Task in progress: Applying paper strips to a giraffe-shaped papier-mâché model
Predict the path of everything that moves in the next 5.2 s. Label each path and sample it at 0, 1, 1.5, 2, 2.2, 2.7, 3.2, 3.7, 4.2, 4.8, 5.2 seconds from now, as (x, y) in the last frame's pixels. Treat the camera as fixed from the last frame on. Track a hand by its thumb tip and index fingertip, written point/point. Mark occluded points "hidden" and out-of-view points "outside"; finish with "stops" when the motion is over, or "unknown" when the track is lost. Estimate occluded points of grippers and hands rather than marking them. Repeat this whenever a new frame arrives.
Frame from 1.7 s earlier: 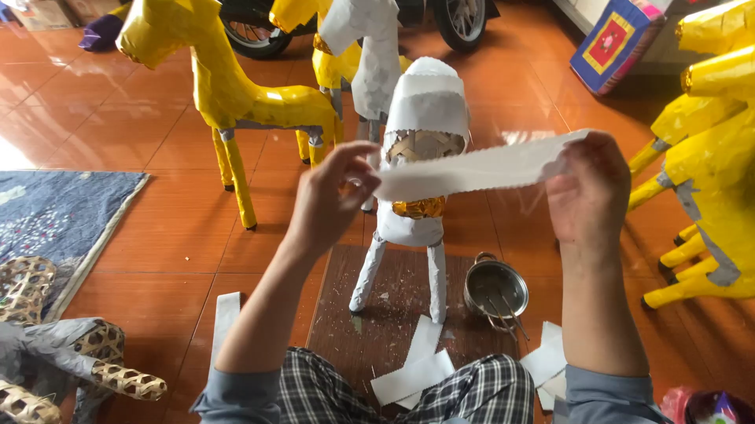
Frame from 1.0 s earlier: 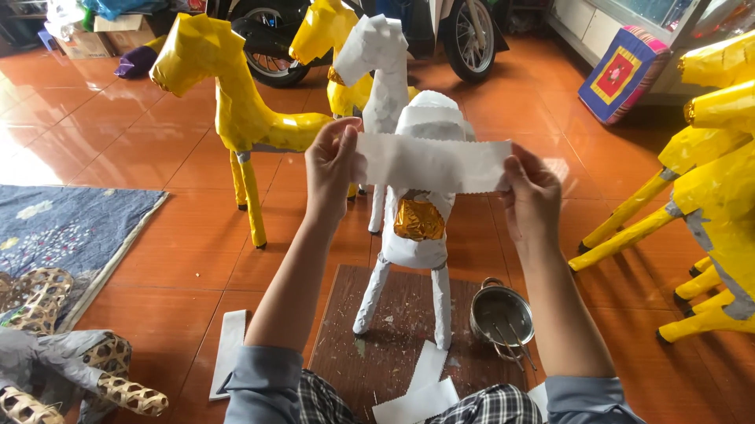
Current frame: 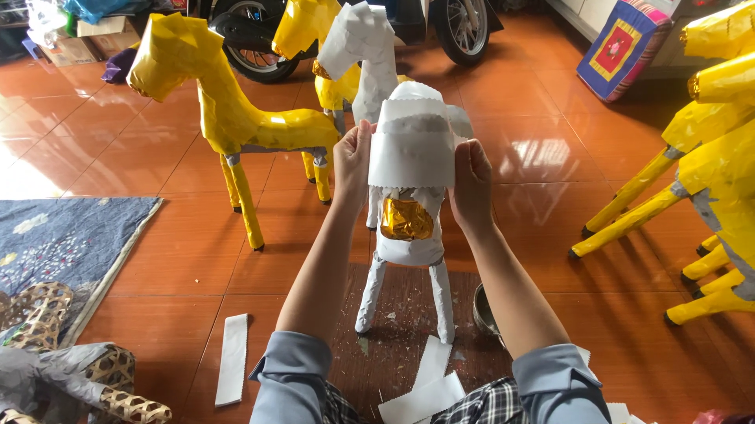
white paper strip: (412, 160) (414, 162) (410, 164) (414, 187) stops
white paper strip: (421, 399) (421, 399) (421, 399) (421, 399) (421, 399) (431, 395) (419, 372) (389, 356) (391, 362) (383, 358) (386, 358)
thin glue brush: (506, 335) (506, 335) (506, 335) (506, 335) (506, 335) (513, 319) (468, 335) (492, 330) (393, 345) (415, 339) (387, 338)
left hand: (362, 123)/(381, 136) (368, 144)/(372, 131) (372, 186)/(375, 173) (376, 380)/(378, 373) (408, 411)/(403, 395) outside/(404, 414) (394, 406)/(398, 393) (384, 389)/(384, 385) (394, 393)/(390, 391) (385, 393)/(388, 391) (393, 394)/(394, 395)
right hand: (465, 145)/(455, 163) (455, 152)/(466, 132) (479, 174)/(461, 139) (408, 394)/(407, 391) (448, 360)/(448, 364) (513, 357)/(515, 343) (469, 358)/(459, 356) (494, 371)/(482, 360) (418, 376)/(411, 363) (428, 368)/(423, 347) (412, 379)/(404, 363)

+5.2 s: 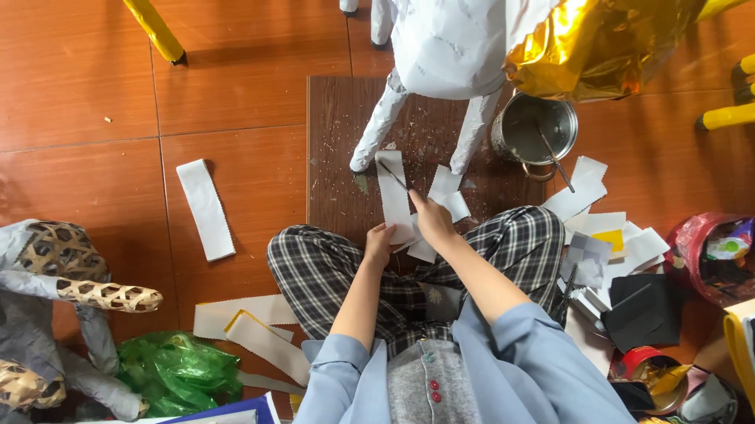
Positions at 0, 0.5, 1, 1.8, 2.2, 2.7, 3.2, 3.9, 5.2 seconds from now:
white paper strip: (394, 197) (389, 190) (386, 192) (392, 194) (402, 190) (440, 182) (408, 210) outside outside
thin glue brush: (396, 178) (417, 251) (417, 213) (397, 174) (483, 214) (547, 173) stops
left hand: (396, 221)/(395, 220) (388, 220)/(389, 219) (386, 219)/(385, 219) (390, 221)/(388, 219) (395, 214)/(402, 208) (412, 182)/(424, 181) (393, 191)/(388, 162) outside outside
right hand: (422, 213)/(412, 197) (446, 275)/(432, 264) (440, 243)/(430, 230) (415, 200)/(409, 190) (483, 228)/(482, 216) (466, 184)/(464, 168) (481, 210)/(476, 214) outside outside

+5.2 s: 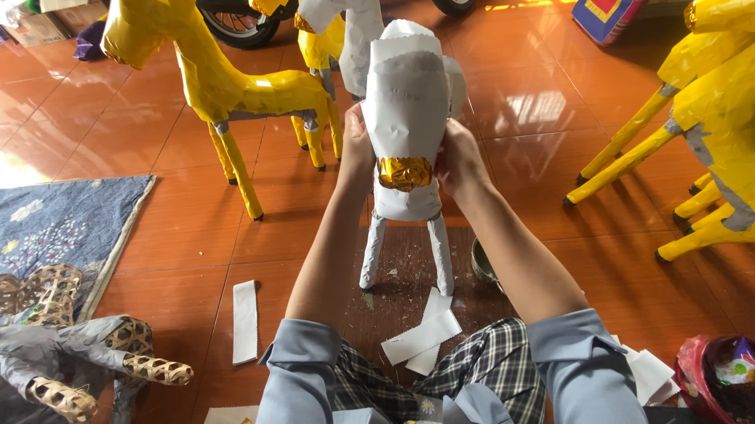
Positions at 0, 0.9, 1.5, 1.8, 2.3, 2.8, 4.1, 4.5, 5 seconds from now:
white paper strip: (406, 130) (417, 155) stops
left hand: (376, 115)/(370, 103) (347, 133)/(356, 125) (350, 116)/(392, 112) (359, 138)/(346, 119) (406, 146)/(356, 115) (408, 152)/(359, 118) (341, 149)/(377, 129) (364, 278)/(368, 273) (386, 215)/(380, 205)
right hand: (440, 126)/(432, 131) (467, 132)/(455, 118) (463, 102)/(437, 105) (449, 111)/(467, 80) (374, 100)/(399, 29) (380, 98)/(406, 45) (420, 167)/(469, 117) (431, 291)/(434, 290) (417, 242)/(422, 223)

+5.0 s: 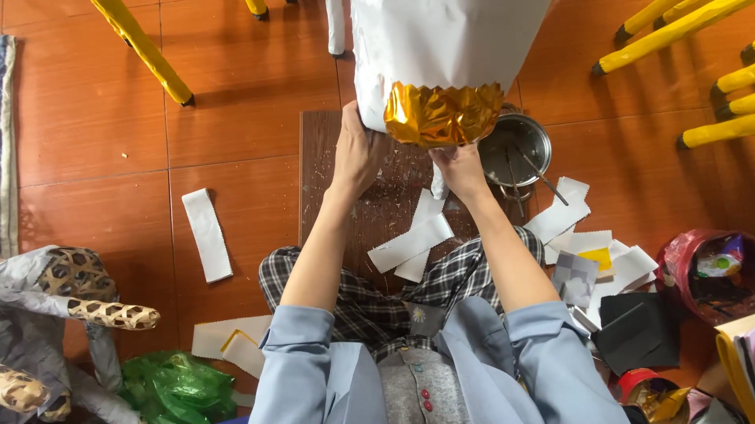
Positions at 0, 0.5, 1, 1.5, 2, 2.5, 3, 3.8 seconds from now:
thin glue brush: (514, 184) (514, 184) (514, 184) (514, 184) (514, 184) (514, 184) (520, 171) (488, 182)
left hand: (376, 121)/(365, 103) (381, 117)/(375, 118) (374, 126)/(376, 113) (374, 136)/(369, 106) (371, 153)/(367, 130) (358, 206)/(342, 185) (401, 262)/(387, 242) (394, 261)/(387, 256)
right hand: (417, 151)/(425, 125) (426, 139)/(422, 135) (431, 143)/(437, 130) (430, 143)/(432, 135) (425, 147)/(428, 139) (434, 212)/(447, 195) (493, 189)/(500, 186) (485, 212)/(487, 199)

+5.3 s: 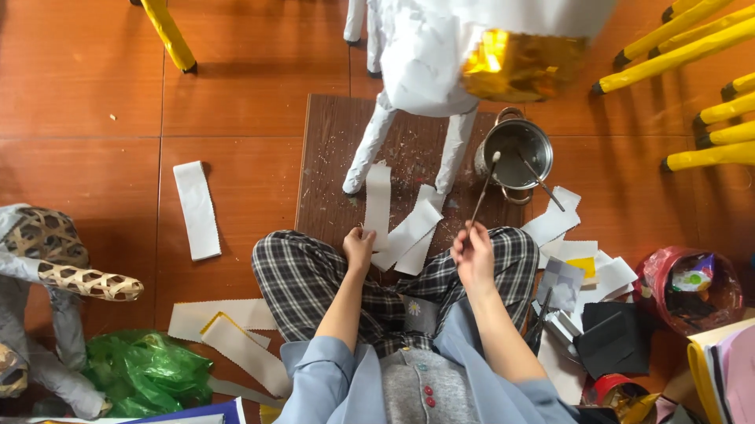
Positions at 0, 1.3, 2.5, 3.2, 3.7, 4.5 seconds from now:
white paper strip: (376, 207) (368, 204) (377, 205) (390, 204) (414, 263) (623, 242)
thin glue brush: (484, 191) (399, 267) (395, 190) (423, 209) (531, 177) hidden
left hand: (375, 233)/(368, 233) (368, 235)/(366, 234) (370, 232)/(363, 233) (373, 234)/(370, 234) (388, 215)/(390, 216) (380, 184)/(378, 163)
right hand: (470, 228)/(469, 223) (424, 295)/(415, 289) (404, 224)/(397, 203) (435, 237)/(434, 226) (508, 203)/(508, 193) (730, 149)/(701, 152)

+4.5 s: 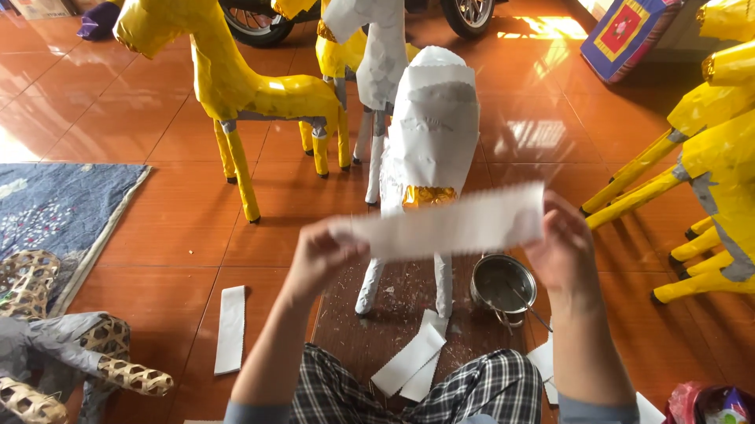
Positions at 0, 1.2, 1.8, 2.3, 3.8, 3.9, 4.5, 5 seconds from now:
white paper strip: (442, 226) (425, 176) (422, 173) (418, 177) (432, 187) stops
left hand: (373, 250)/(371, 237) (380, 160)/(372, 154) (395, 155)/(373, 151) (403, 165)/(385, 154) (388, 170)/(383, 150) (405, 170)/(385, 145) (423, 184)/(398, 147) (415, 185)/(385, 154)
right hand: (535, 217)/(528, 221) (467, 174)/(456, 171) (459, 174)/(450, 169) (442, 176)/(443, 161) (450, 202)/(433, 187) (417, 211)/(418, 193) (398, 226)/(392, 214) (403, 237)/(396, 232)

